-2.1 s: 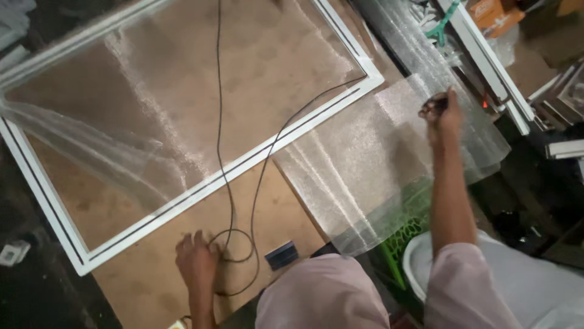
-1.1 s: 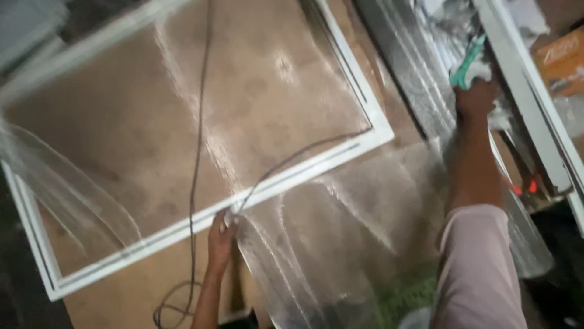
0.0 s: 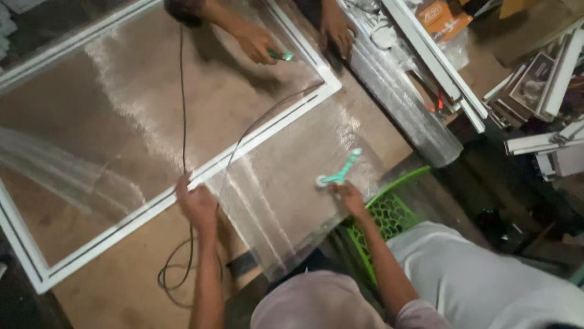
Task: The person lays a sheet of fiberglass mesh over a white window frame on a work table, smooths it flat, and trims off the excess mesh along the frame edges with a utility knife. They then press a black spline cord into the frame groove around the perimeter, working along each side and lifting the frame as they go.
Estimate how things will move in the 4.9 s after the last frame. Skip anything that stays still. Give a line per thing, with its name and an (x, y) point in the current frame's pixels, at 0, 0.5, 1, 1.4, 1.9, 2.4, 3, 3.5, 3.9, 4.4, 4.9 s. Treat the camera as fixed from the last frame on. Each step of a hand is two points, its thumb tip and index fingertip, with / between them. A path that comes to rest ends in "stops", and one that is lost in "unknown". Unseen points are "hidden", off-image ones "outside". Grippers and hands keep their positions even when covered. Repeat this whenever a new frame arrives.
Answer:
teal Y-shaped spline roller: (341, 174) (259, 227) (258, 205) (234, 169) (209, 183) (203, 193) (202, 200) (205, 204) (201, 227) (204, 251) (203, 264)
teal utility knife: (279, 56) (279, 56) (279, 56) (279, 56) (279, 56) (279, 56) (279, 56) (336, 91) (373, 126) (337, 98) (330, 94)
fiberglass mesh offcut: (292, 187) (294, 189) (303, 179) (299, 183) (299, 185) (292, 187) (293, 193) (292, 189) (295, 196) (297, 201) (300, 208)
left hand: (204, 185)/(193, 174) (264, 217)/(258, 208) (273, 184)/(267, 173) (259, 148)/(244, 139) (232, 156)/(218, 154) (226, 165)/(214, 167) (221, 168)/(212, 169) (225, 173)/(214, 171) (215, 198)/(213, 198) (209, 235)/(207, 236) (204, 249)/(203, 249)
right hand: (336, 181)/(330, 181) (267, 237)/(268, 239) (349, 69)/(345, 68) (337, 65)/(338, 59) (342, 131)/(324, 131) (367, 132)/(349, 131) (353, 104)/(341, 101) (346, 87)/(341, 81) (378, 109)/(368, 111) (341, 101)/(334, 99) (334, 89)/(328, 92)

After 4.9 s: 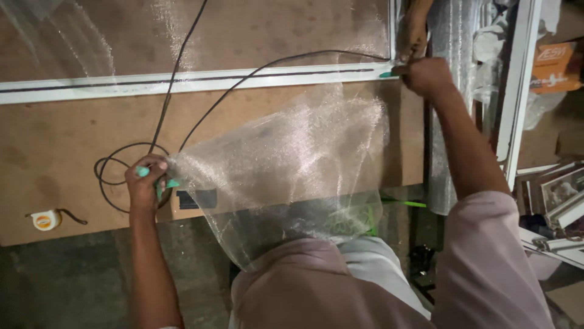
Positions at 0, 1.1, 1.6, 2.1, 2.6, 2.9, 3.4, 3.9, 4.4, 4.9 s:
teal Y-shaped spline roller: (157, 180) (159, 185) (159, 186) (154, 190) (148, 186) (147, 184) (143, 186) (138, 185) (133, 158) (134, 162)
teal utility knife: (394, 74) (409, 62) (422, 66) (419, 64) (416, 71) (422, 68) (410, 72) (402, 101) (405, 95) (389, 88)
fiberglass mesh offcut: (287, 174) (289, 172) (286, 175) (281, 177) (275, 177) (272, 179) (263, 179) (253, 182) (227, 190) (220, 192)
left hand: (165, 165)/(164, 163) (165, 169)/(165, 168) (163, 171)/(163, 170) (159, 177)/(159, 180) (152, 173)/(150, 174) (150, 171)/(149, 173) (146, 173)/(145, 174) (136, 173)/(136, 171) (125, 137)/(130, 133) (126, 134)/(132, 134)
right hand: (401, 71)/(392, 70) (419, 63)/(409, 62) (436, 69)/(427, 64) (418, 74)/(411, 68) (429, 80)/(421, 72) (430, 81)/(424, 71) (412, 81)/(414, 77) (399, 114)/(402, 103) (396, 109)/(404, 98) (374, 96)/(371, 96)

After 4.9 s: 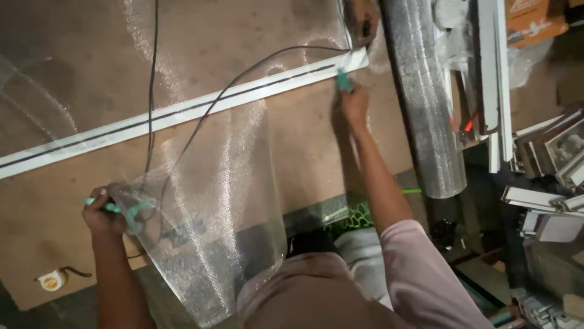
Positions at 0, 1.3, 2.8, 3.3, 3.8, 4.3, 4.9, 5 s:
teal Y-shaped spline roller: (117, 209) (189, 125) (310, 99) (312, 99) (311, 101) (312, 101) (344, 155) (343, 154)
teal utility knife: (345, 83) (285, 154) (360, 86) (361, 98) (379, 154) (391, 195) (410, 197) (410, 196)
fiberglass mesh offcut: (214, 215) (236, 199) (244, 178) (240, 175) stops
left hand: (102, 185)/(109, 183) (222, 108)/(225, 94) (338, 109)/(351, 87) (343, 104)/(348, 83) (341, 101)/(348, 84) (341, 106)/(349, 84) (373, 161)/(374, 156) (373, 165)/(372, 164)
right hand: (342, 89)/(339, 89) (280, 156)/(290, 138) (360, 95)/(363, 77) (361, 114)/(366, 94) (384, 174)/(385, 154) (397, 212)/(396, 195) (411, 213)/(415, 197) (411, 211)/(415, 195)

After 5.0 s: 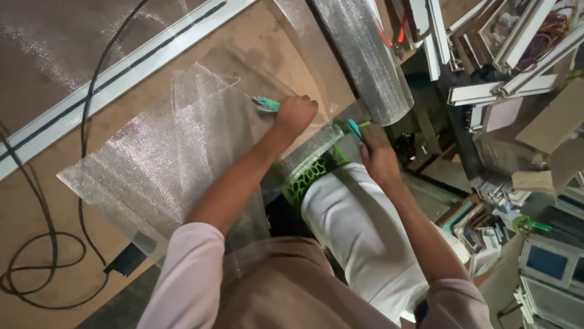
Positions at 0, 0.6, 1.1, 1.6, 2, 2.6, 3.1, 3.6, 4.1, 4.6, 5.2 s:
teal Y-shaped spline roller: (276, 107) (276, 111) (264, 130) (243, 140) (214, 152) (139, 229) outside (144, 287) (112, 290) (142, 236) outside
teal utility knife: (356, 131) (339, 132) (352, 155) (348, 204) (330, 150) (214, 83) (200, 169) (136, 166) (200, 131) (268, 94) (400, 12)
fiberglass mesh offcut: (178, 160) (182, 160) (177, 162) (171, 163) (162, 173) (155, 198) (135, 190) (100, 198) (100, 162) (214, 32) outside
left hand: (311, 108)/(310, 107) (310, 120)/(309, 122) (298, 144)/(298, 144) (284, 149)/(283, 149) (260, 171)/(262, 164) (193, 240)/(201, 222) outside (104, 274)/(118, 254) (157, 254)/(81, 232) (217, 218)/(203, 174) outside
right hand: (361, 146)/(360, 128) (351, 149)/(348, 133) (359, 174)/(358, 156) (356, 214)/(353, 196) (334, 164)/(333, 157) (219, 96)/(224, 104) (179, 156)/(172, 165) (130, 167)/(119, 166) (175, 167)/(160, 170) (272, 100)/(248, 89) outside

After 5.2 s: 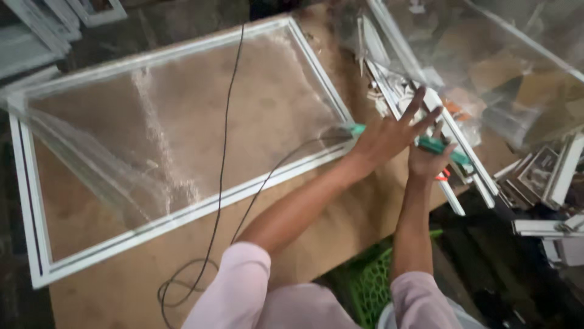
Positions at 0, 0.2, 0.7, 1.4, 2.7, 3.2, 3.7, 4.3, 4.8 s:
teal Y-shaped spline roller: (379, 134) (331, 159) (147, 198) (204, 259) (176, 268) (181, 309) (181, 325) (288, 264) (291, 264)
teal utility knife: (443, 151) (426, 153) (321, 191) (323, 242) (320, 175) (330, 205) (314, 226) (326, 220) (386, 171)
fiberglass mesh offcut: (465, 69) (236, 75) (155, 107) hidden hidden hidden hidden hidden hidden
white window frame with mesh: (178, 142) (178, 142) (178, 142) (178, 142) (186, 139) (188, 171) (190, 175) (190, 175) (195, 173)
black spline cord: (187, 281) (187, 281) (187, 281) (187, 281) (187, 281) (187, 281) (200, 293) (184, 308) (184, 308)
left hand: (395, 124)/(429, 108) (343, 154)/(351, 133) (175, 169)/(149, 156) (199, 230)/(204, 236) (163, 239)/(165, 245) (174, 272)/(179, 281) (180, 292)/(180, 293) (286, 241)/(288, 241) (250, 243)/(255, 246)
right hand: (463, 139)/(449, 127) (437, 141)/(427, 133) (322, 182)/(315, 179) (314, 240)/(308, 244) (308, 175)/(310, 186) (318, 203)/(318, 214) (300, 222)/(297, 233) (319, 226)/(317, 233) (374, 172)/(381, 180)

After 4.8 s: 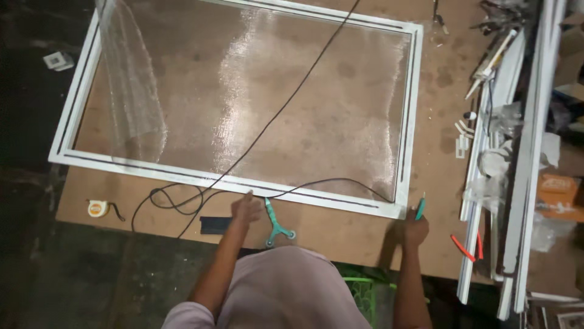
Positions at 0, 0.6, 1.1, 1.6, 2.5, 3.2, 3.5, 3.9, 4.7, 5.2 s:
teal utility knife: (421, 208) (412, 191) (411, 183) (398, 181) (403, 182) (395, 185) (392, 181) (373, 186) (384, 194) (384, 194)
white window frame with mesh: (245, 96) (243, 105) (267, 103) (258, 98) (238, 114) (236, 125) (252, 108) (222, 113) (203, 113) (208, 134)
black spline cord: (181, 197) (181, 197) (181, 197) (181, 197) (181, 197) (181, 197) (181, 197) (181, 197) (162, 198) (170, 170)
left hand: (254, 186)/(257, 192) (240, 179)/(244, 183) (238, 196)/(227, 183) (220, 179)/(217, 185) (216, 176)/(202, 179) (210, 167)/(211, 179) (206, 170)/(205, 179) (191, 184)/(190, 197) (188, 186)/(182, 179) (154, 136)/(149, 134)
right hand: (409, 201)/(411, 213) (400, 192)/(402, 201) (395, 183)/(397, 190) (379, 174)/(384, 185) (394, 178)/(396, 186) (386, 181)/(385, 194) (374, 183)/(381, 189) (358, 188)/(363, 192) (337, 195)/(348, 196) (283, 240)/(286, 229)

